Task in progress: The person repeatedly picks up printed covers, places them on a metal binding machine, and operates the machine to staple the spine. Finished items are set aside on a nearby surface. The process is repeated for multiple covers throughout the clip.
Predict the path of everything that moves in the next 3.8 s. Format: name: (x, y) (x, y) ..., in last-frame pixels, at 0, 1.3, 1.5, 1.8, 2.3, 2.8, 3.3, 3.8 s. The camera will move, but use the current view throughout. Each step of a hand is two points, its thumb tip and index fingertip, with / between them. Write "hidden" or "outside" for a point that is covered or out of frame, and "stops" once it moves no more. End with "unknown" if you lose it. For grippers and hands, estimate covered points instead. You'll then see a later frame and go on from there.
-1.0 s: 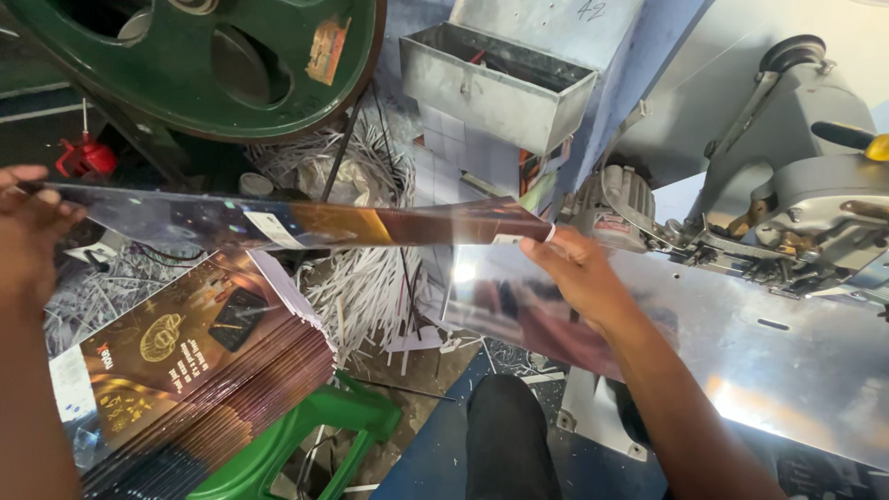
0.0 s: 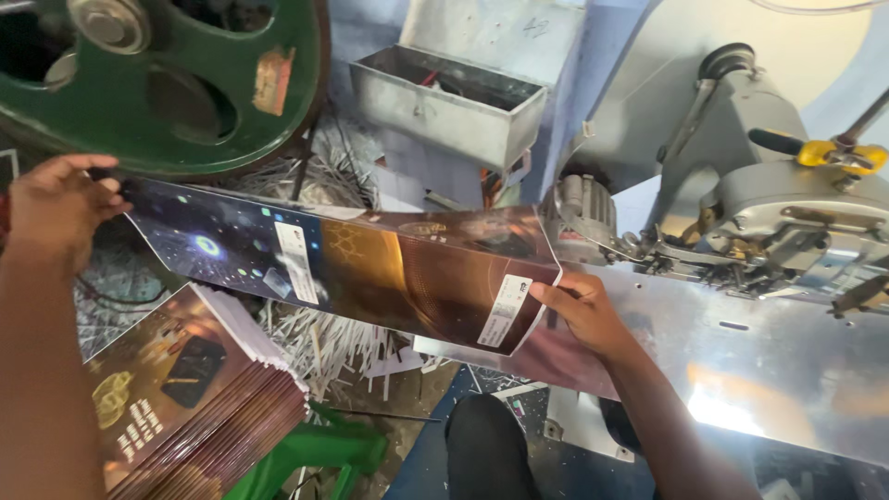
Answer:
blue and brown printed booklet: (347, 264) (497, 315) (507, 315) (519, 316) (550, 319) (566, 321) (568, 323) (593, 329)
left hand: (112, 186)/(109, 168) (337, 229)/(342, 213) (347, 228)/(354, 211) (356, 233)/(361, 217) (385, 241)/(391, 222) (400, 240)/(405, 222) (400, 239)/(405, 220) (421, 244)/(426, 225)
right hand: (539, 291)/(522, 283) (687, 307)/(688, 325) (701, 308)/(700, 324) (714, 310)/(714, 330) (750, 319)/(768, 337) (764, 327)/(781, 288) (767, 332)/(786, 294) (794, 337)/(811, 301)

